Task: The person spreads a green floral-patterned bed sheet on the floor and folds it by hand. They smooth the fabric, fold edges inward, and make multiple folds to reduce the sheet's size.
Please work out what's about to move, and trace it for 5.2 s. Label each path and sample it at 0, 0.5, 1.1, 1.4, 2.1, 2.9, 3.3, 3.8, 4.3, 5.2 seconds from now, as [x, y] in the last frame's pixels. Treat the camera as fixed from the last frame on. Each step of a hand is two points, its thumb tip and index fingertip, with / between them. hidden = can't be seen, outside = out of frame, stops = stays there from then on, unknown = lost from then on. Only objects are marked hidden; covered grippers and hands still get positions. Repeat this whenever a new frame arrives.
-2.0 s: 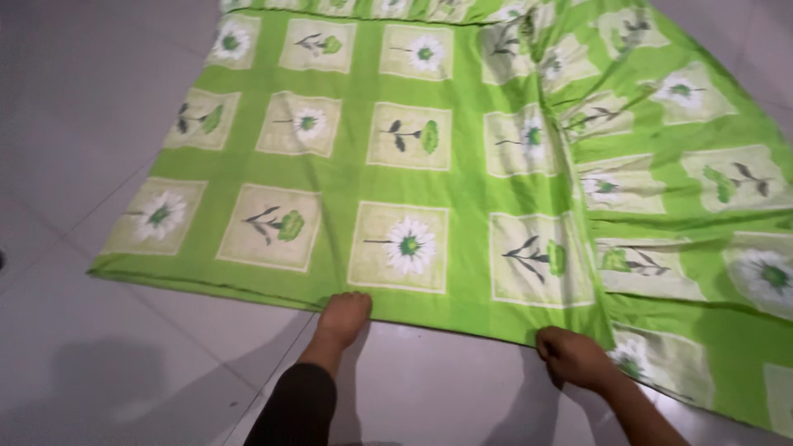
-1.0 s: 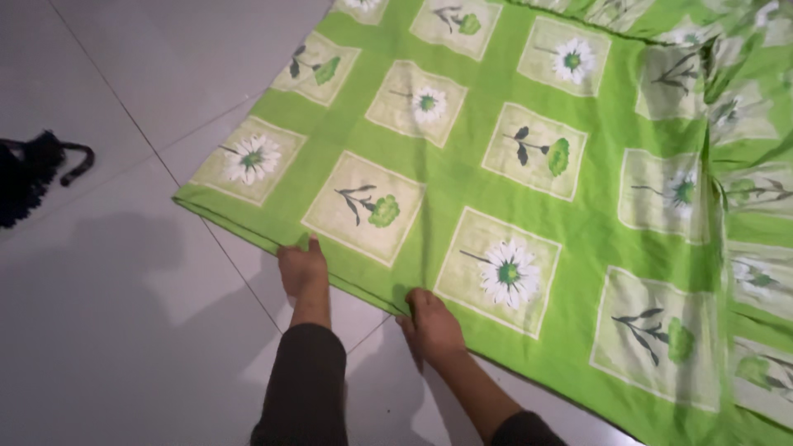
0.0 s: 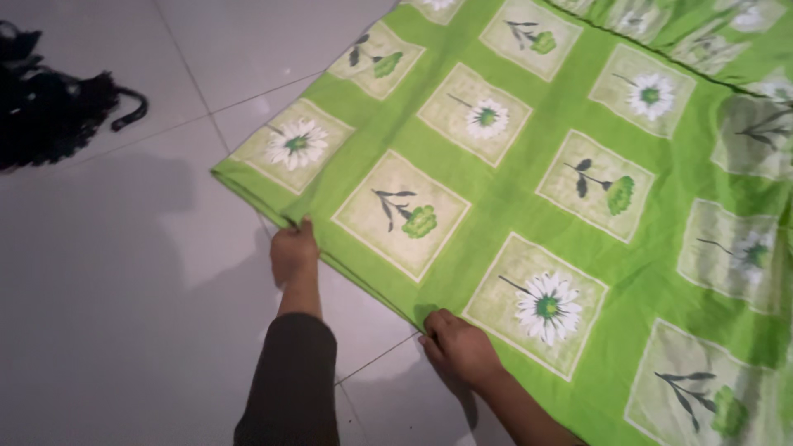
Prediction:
green floral bed sheet: [589, 188] [557, 182] [533, 151] [507, 144] [473, 148] [470, 140] [453, 142] [441, 141] [467, 149] [564, 164]
left hand: [307, 222]/[301, 234] [292, 211]/[284, 222] [288, 216]/[285, 230] [278, 204]/[271, 221] [239, 169]/[235, 181] [222, 170]/[212, 180] [227, 169]/[214, 176] [230, 177]/[218, 181] [224, 178]/[203, 177] [421, 215]/[428, 192]
right hand: [423, 341]/[433, 331] [424, 332]/[434, 325] [431, 336]/[433, 330] [412, 323]/[419, 313] [312, 244]/[322, 238] [313, 247]/[328, 240] [314, 243]/[322, 237] [311, 241]/[314, 236] [310, 251]/[311, 246] [432, 325]/[441, 320]

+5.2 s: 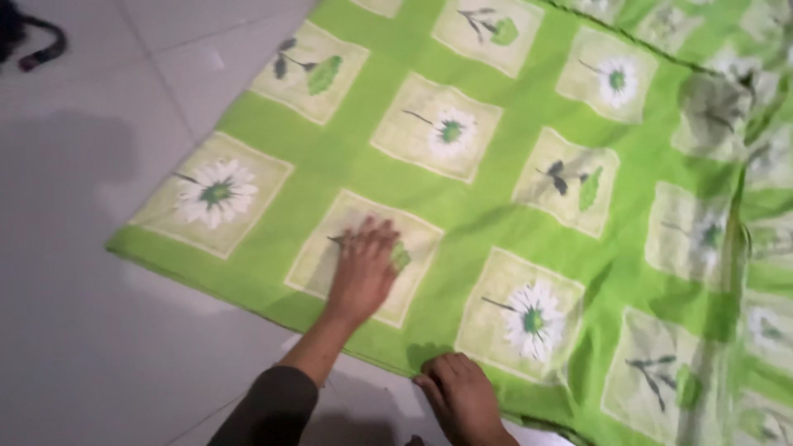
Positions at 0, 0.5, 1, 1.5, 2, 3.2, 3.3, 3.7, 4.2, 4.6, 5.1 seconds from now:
green floral bed sheet: [539, 192] [550, 206] [547, 206] [555, 209] [564, 226] [573, 216] [577, 212] [562, 206] [572, 205] [574, 206] [567, 191]
left hand: [388, 262]/[391, 234] [472, 317]/[480, 278] [492, 338]/[495, 293] [505, 343]/[515, 303] [561, 397]/[574, 350] [598, 417]/[624, 388] [598, 421]/[625, 395] [596, 421]/[624, 394] [589, 421]/[613, 389] [578, 423]/[601, 390] [578, 398]/[587, 360]
right hand: [418, 389]/[427, 380] [478, 408]/[489, 387] [570, 445]/[569, 425] outside/[596, 433] outside outside outside [642, 399]/[678, 377] [693, 437]/[739, 427] outside/[742, 436] outside/[745, 419]

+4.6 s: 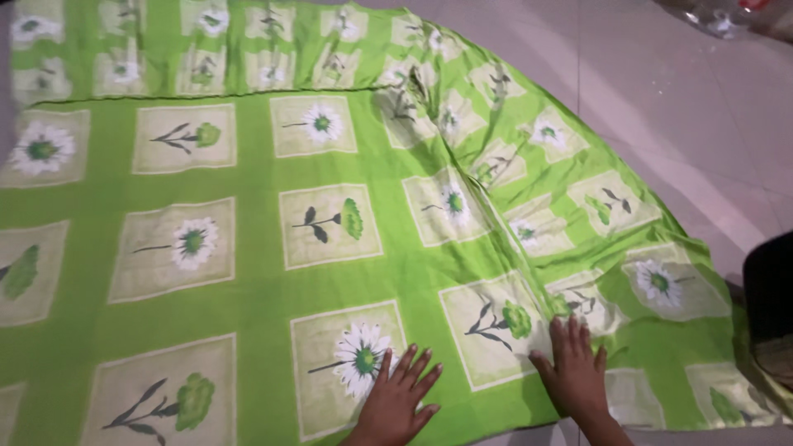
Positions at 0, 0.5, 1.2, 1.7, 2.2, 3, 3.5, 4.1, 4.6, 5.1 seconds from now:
green floral bed sheet: [359, 227] [351, 217] [351, 217] [351, 217] [351, 217] [336, 163] [334, 176] [336, 174] [325, 163] [350, 171]
left hand: [436, 410]/[438, 367] [437, 383]/[434, 343] [476, 296]/[440, 263] [481, 235]/[437, 214] [439, 186]/[402, 163] [394, 95]/[385, 97] [394, 96]/[392, 97] [388, 99]/[381, 83] [371, 91]/[364, 75] [345, 102]/[330, 84]
right hand: [532, 355]/[551, 319] [558, 336]/[549, 304] [537, 250]/[533, 227] [547, 223]/[537, 216] [543, 204]/[533, 200] [429, 108]/[426, 109] [397, 101]/[397, 103] [388, 90]/[393, 80] [374, 96]/[376, 84] [368, 108]/[373, 84]

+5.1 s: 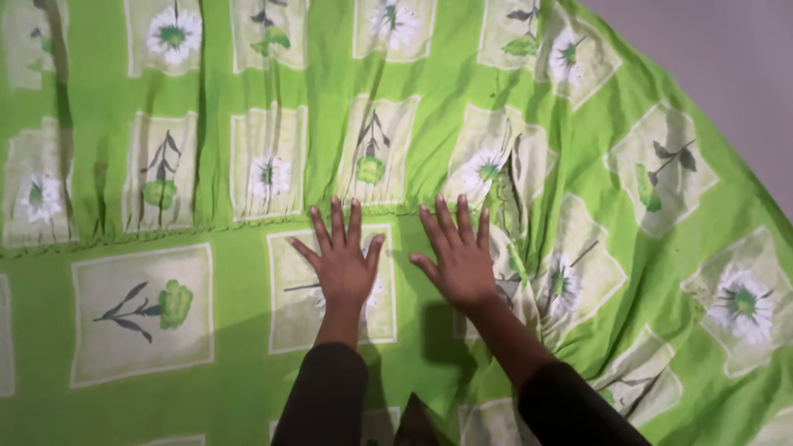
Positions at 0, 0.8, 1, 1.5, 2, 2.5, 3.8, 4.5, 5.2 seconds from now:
green floral bed sheet: [390, 260] [407, 269] [416, 265] [445, 312] [458, 346] [471, 386] outside outside outside
left hand: [381, 236]/[357, 200] [417, 336]/[395, 304] [419, 336]/[397, 303] [497, 402]/[478, 366] [515, 433]/[487, 390] outside outside outside outside
right hand: [418, 253]/[431, 206] [472, 354]/[482, 314] [497, 357]/[511, 317] outside/[546, 403] outside outside outside outside outside

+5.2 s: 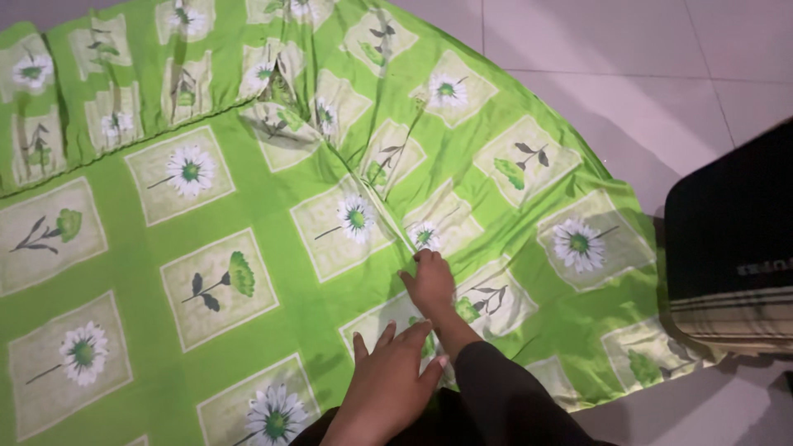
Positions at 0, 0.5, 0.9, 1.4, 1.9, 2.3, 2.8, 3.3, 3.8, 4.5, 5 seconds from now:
green floral bed sheet: [297, 235] [335, 226] [287, 251] [267, 253] [262, 234] [262, 234] [262, 234] [77, 407] [49, 437] [302, 234] [302, 234]
left hand: [439, 361]/[422, 325] [445, 335]/[434, 309] [439, 312]/[431, 273] [278, 412]/[233, 396] outside outside outside outside outside outside [145, 367]/[101, 354]
right hand: [402, 275]/[417, 260] [435, 266]/[438, 262] [494, 251]/[499, 238] [353, 348]/[343, 307] [318, 355]/[304, 305] [272, 422]/[260, 371] outside outside outside outside [249, 367]/[252, 326]

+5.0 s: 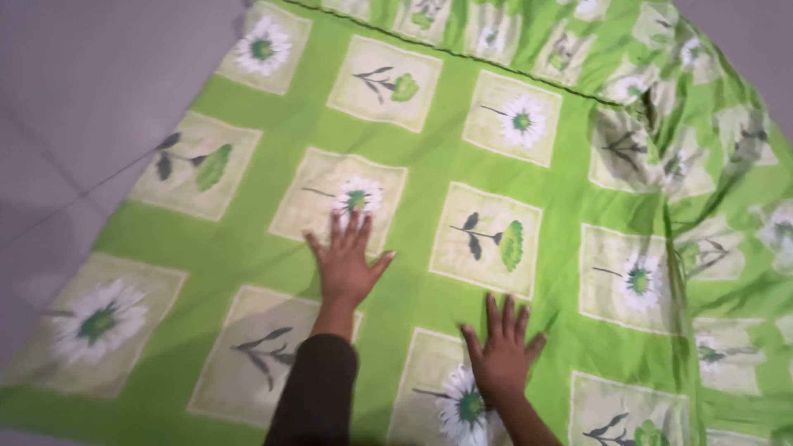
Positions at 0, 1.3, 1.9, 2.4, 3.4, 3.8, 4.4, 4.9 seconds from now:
green floral bed sheet: [471, 235] [471, 235] [638, 284] [663, 316] [628, 316] [553, 284] [553, 276] [581, 259]
left hand: [390, 253]/[366, 212] [718, 437]/[695, 380] outside/[701, 442] outside [729, 404]/[706, 405] [614, 425]/[575, 387] [599, 367]/[596, 370] [656, 327]/[635, 307]
right hand: [464, 327]/[492, 294] outside outside outside outside/[771, 343] [634, 372]/[623, 326] [639, 380]/[631, 345] [693, 439]/[680, 389]

